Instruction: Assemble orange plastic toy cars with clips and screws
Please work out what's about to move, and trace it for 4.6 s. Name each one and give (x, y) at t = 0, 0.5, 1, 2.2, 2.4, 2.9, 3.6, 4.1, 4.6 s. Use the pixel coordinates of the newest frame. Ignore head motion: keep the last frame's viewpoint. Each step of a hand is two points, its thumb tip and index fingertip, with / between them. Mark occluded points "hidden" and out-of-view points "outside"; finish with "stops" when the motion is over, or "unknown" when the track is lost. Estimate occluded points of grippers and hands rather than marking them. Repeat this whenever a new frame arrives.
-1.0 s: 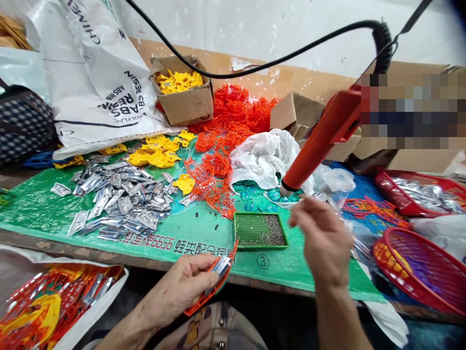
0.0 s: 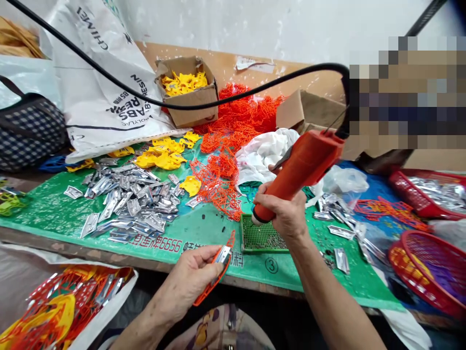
orange toy car frame with silver side clips: (218, 269) (222, 277) (220, 272) (225, 264) (225, 263) (220, 248) (221, 248) (223, 251) (228, 267)
red electric screwdriver: (295, 173) (288, 180) (287, 182) hidden hidden hidden hidden hidden hidden
left hand: (233, 263)/(237, 255) (235, 270)/(242, 265) (232, 264)/(238, 255) (243, 259)/(243, 267) (242, 259)/(242, 271) (232, 255)/(237, 269) (232, 260)/(239, 264) (235, 259)/(239, 271) (242, 264)/(245, 267)
right hand: (255, 196)/(261, 193) (251, 198)/(255, 196) (251, 200)/(255, 199) (263, 230)/(287, 184) (256, 233)/(282, 193) (262, 232)/(283, 205) (261, 229)/(271, 225) (260, 226)/(274, 207) (258, 235)/(269, 237)

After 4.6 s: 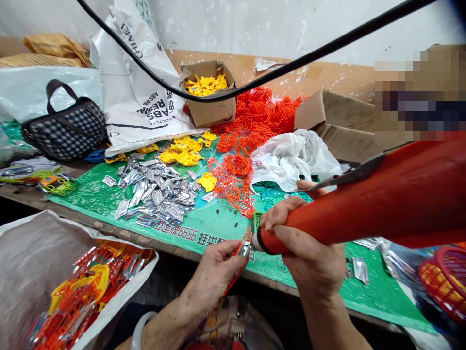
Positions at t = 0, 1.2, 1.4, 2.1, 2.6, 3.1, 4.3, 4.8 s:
orange toy car frame with silver side clips: (241, 257) (234, 246) (236, 247) (237, 247) (238, 249) (237, 249) (236, 254) (240, 256)
red electric screwdriver: hidden (329, 183) (317, 182) (310, 184) (346, 171) hidden hidden hidden
left hand: (255, 255)/(257, 259) (238, 240)/(240, 236) (240, 236)/(238, 236) (239, 236)/(233, 237) (241, 232)/(238, 237) (241, 235)/(237, 239) (243, 237)/(238, 241) (242, 238)/(239, 241)
right hand: (274, 225)/(285, 227) (273, 199)/(278, 202) (267, 200)/(273, 202) (264, 201)/(269, 202) (282, 195)/(292, 194) (259, 220)/(269, 216) (237, 229)/(247, 227) (249, 228)/(264, 211)

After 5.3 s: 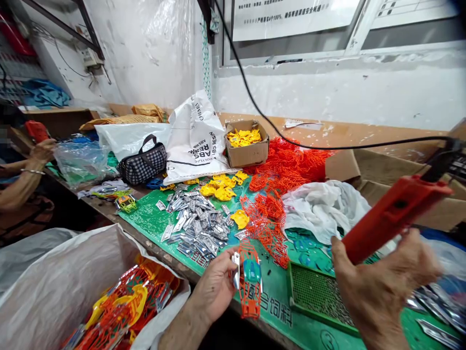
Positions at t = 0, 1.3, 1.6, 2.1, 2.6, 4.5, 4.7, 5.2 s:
orange toy car frame with silver side clips: (249, 278) (262, 269) (269, 264) (276, 272) (275, 275) outside outside outside
red electric screwdriver: (390, 219) (421, 197) (421, 197) (421, 197) (421, 197) (421, 191) (388, 199) (362, 232)
yellow plastic car hood: (240, 219) (278, 271) (291, 266) (309, 288) (310, 291) (283, 297) (279, 298) (279, 299)
left hand: (243, 268)/(244, 251) (268, 292)/(282, 257) (280, 287)/(301, 266) (283, 300)/(311, 277) (290, 308)/(324, 282) (297, 302)/(290, 323) (295, 304)/(288, 318) (290, 307)/(288, 317)
right hand: (330, 238)/(389, 221) (290, 277)/(285, 248) (299, 285)/(306, 253) (328, 327)/(317, 261) (321, 335)/(311, 264) (384, 201)/(401, 186) (344, 203)/(353, 194) (308, 236)/(317, 237)

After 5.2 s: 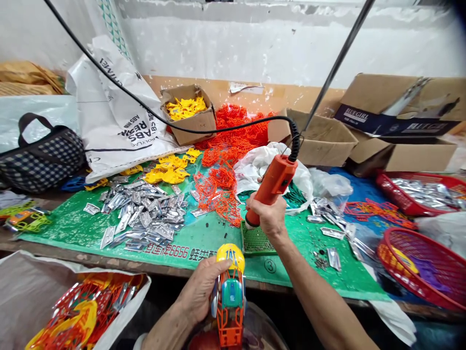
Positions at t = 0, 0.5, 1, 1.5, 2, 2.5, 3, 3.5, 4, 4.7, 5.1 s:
red electric screwdriver: (269, 189) (269, 191) (275, 189) (284, 195) (272, 199) (261, 199) (265, 202) (267, 207) (283, 217) stops
right hand: (247, 200)/(254, 199) (247, 201)/(254, 200) (250, 200)/(255, 200) (251, 217)/(256, 214) (245, 220)/(251, 219) (239, 223)/(247, 221) (240, 225)/(247, 223) (242, 229)/(249, 227) (243, 232)/(250, 230) (244, 235)/(250, 239) (242, 238)/(249, 242)

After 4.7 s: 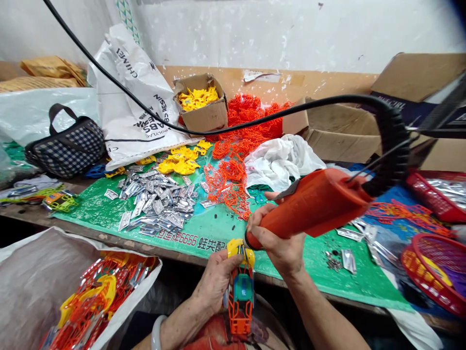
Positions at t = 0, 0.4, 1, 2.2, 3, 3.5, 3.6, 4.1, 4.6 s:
orange toy car frame with silver side clips: (241, 294) (241, 294) (238, 278) (238, 280) (238, 279) (239, 280) (239, 280) (238, 281) (241, 287)
red electric screwdriver: (308, 206) (310, 208) (322, 198) (303, 204) (339, 206) (330, 207) (331, 209) (342, 212) (319, 204)
yellow plastic car hood: (240, 253) (240, 252) (236, 241) (237, 242) (236, 242) (236, 243) (235, 243) (237, 243) (243, 249)
left hand: (249, 255)/(247, 260) (247, 255)/(246, 261) (240, 247)/(242, 253) (242, 249)/(244, 255) (243, 247)/(243, 250) (243, 246)/(244, 248) (243, 246)/(243, 249) (243, 250)/(243, 254) (249, 256)/(248, 264)
right hand: (253, 227)/(259, 232) (251, 230)/(258, 235) (275, 212)/(281, 213) (265, 217)/(272, 215) (265, 227)/(279, 207) (259, 228)/(267, 218) (257, 230)/(265, 221) (265, 230)/(276, 210) (271, 219)/(278, 217)

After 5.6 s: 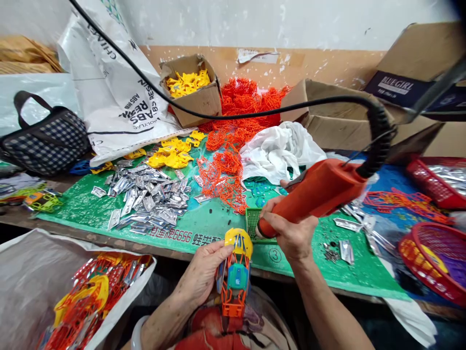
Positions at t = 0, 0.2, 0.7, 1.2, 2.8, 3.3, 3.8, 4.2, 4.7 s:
orange toy car frame with silver side clips: (235, 280) (236, 281) (236, 284) (236, 285) (175, 302) (27, 325) hidden hidden hidden
red electric screwdriver: (312, 196) (347, 186) (339, 195) (329, 199) (227, 225) outside (195, 174) (334, 156) (370, 130)
yellow plastic car hood: (238, 241) (240, 242) (239, 244) (239, 245) (187, 246) (19, 284) hidden hidden hidden
left hand: (237, 246)/(238, 253) (235, 242)/(240, 253) (237, 244)/(239, 253) (238, 245)/(240, 256) (191, 255)/(197, 264) (27, 299)/(53, 292) (161, 263)/(172, 249) (211, 189)/(213, 189) unknown
right hand: (265, 212)/(272, 211) (275, 210)/(285, 204) (256, 227)/(273, 191) (251, 229)/(261, 222) (197, 245)/(202, 236) outside (169, 194)/(179, 193) (301, 165)/(320, 160) (256, 199)/(254, 191)

